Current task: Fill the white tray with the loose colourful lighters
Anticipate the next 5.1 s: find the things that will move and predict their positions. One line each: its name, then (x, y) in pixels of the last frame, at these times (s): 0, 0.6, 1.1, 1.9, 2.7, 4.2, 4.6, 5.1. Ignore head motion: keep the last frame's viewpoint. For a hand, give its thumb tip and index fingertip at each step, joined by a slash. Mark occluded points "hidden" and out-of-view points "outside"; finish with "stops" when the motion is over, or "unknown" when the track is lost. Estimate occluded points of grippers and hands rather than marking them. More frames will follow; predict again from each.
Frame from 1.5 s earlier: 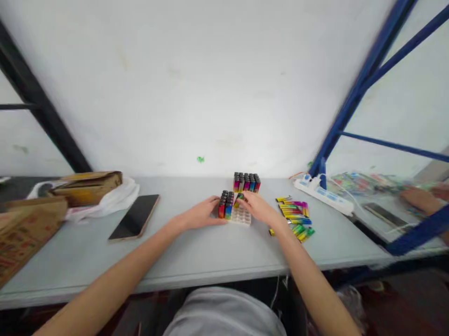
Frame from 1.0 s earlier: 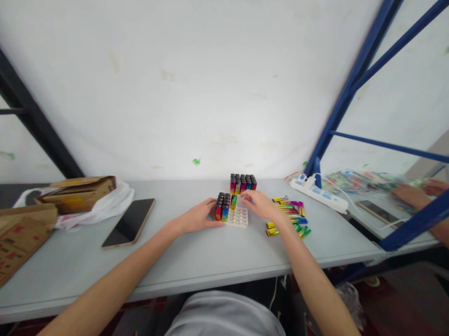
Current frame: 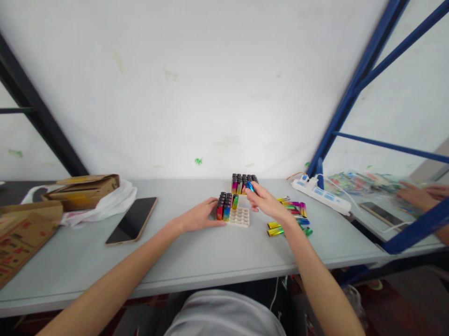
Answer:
blue and gold lighter: (253, 202) (249, 195) (250, 195) (243, 208) (235, 202) stops

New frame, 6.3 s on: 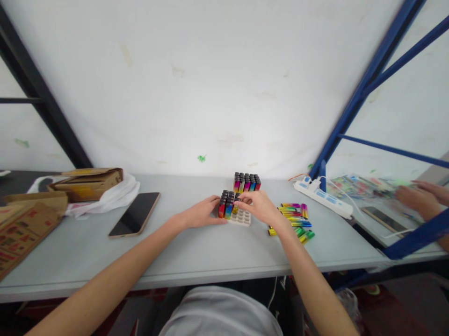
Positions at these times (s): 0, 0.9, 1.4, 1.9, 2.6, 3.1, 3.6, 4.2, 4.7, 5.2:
green and gold lighter: hidden hidden (282, 204) (269, 185) (250, 192) (253, 194) (251, 196) (240, 208) (235, 210) (236, 209)
right hand: (235, 203)/(238, 208) (290, 204)/(287, 204) (287, 211)/(286, 208) (271, 182)/(267, 183) (248, 179)/(250, 197) (249, 183)/(254, 199) (247, 184)/(250, 200) (235, 201)/(240, 204) (234, 209)/(241, 212) (277, 198)/(275, 196)

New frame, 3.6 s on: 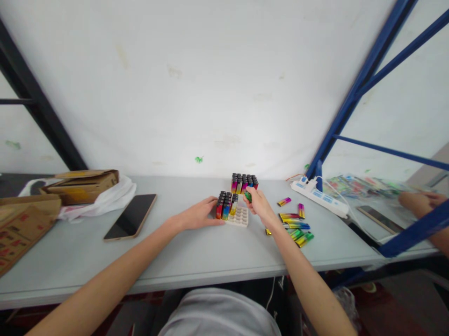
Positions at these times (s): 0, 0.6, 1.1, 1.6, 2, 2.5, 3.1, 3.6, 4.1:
green and gold lighter: (248, 197) (237, 209) (233, 211) stops
magenta and gold lighter: (284, 202) (284, 202) (284, 202) (284, 202) (282, 202) (266, 198) (248, 186) (262, 188) (257, 193)
right hand: (244, 184)/(248, 201) (232, 202)/(237, 205) (232, 209)/(239, 213) (274, 198)/(273, 197) (276, 204)/(276, 205) (264, 200)/(258, 189) (245, 185)/(243, 181) (251, 183)/(256, 195) (246, 189)/(252, 200)

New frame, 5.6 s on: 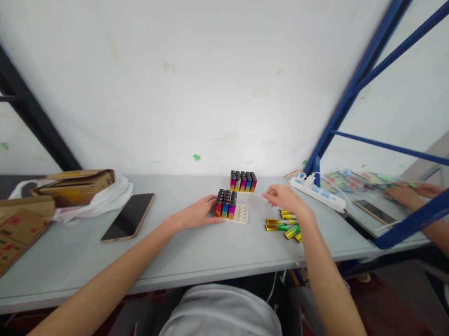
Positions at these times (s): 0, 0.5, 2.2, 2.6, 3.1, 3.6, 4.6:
pink and gold lighter: hidden (297, 199) (246, 192) (237, 200) (238, 202) (235, 197) (235, 197)
left hand: (224, 221)/(225, 206) (224, 221)/(224, 208) (222, 224)/(223, 200) (222, 222)/(221, 202) (223, 222)/(222, 201) (222, 220)/(221, 201) (221, 217)/(217, 200)
right hand: (264, 196)/(266, 200) (290, 196)/(290, 197) (242, 181)/(236, 190) (235, 197)/(236, 195) (255, 195)/(254, 192) (273, 222)/(271, 209) (256, 178)/(256, 180)

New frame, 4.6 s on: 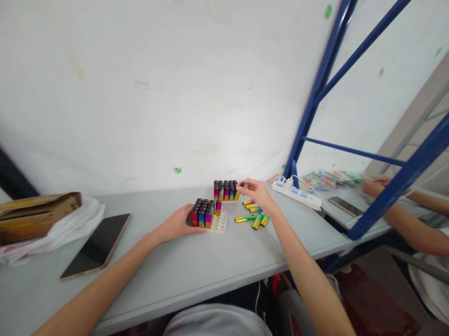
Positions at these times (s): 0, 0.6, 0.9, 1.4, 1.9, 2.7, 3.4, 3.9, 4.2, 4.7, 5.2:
silver and gold lighter: (239, 191) (235, 193) (241, 195) (231, 200) (222, 212) (217, 212) stops
green and gold lighter: (244, 218) (244, 218) (244, 218) hidden hidden (242, 220) (246, 193) (229, 202) (229, 203) (232, 201) (232, 200)
right hand: (237, 187)/(238, 189) (232, 187)/(237, 200) (236, 190)/(244, 200) (222, 200)/(232, 208) (218, 203)/(228, 212) (242, 221)/(237, 211) (237, 192)/(237, 195) (228, 196)/(219, 196) (225, 195)/(218, 200) (222, 199)/(235, 209) (223, 199)/(234, 208)

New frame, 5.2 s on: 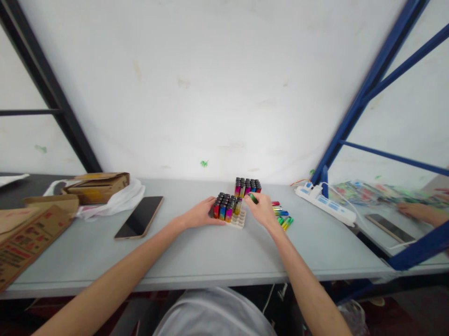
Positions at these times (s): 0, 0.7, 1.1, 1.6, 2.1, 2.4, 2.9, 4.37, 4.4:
green and gold lighter: (253, 198) (244, 213) (237, 211) stops
red and gold lighter: (274, 203) (274, 203) (274, 203) (274, 203) (270, 205) (274, 203) (272, 207) (246, 199) (247, 200)
right hand: (244, 196)/(254, 206) (239, 204)/(247, 212) (236, 209)/(243, 217) (270, 198)/(269, 201) (273, 206)/(269, 203) (271, 207)/(270, 204) (271, 211)/(272, 210) (243, 186)/(249, 204) (243, 185)/(250, 204)

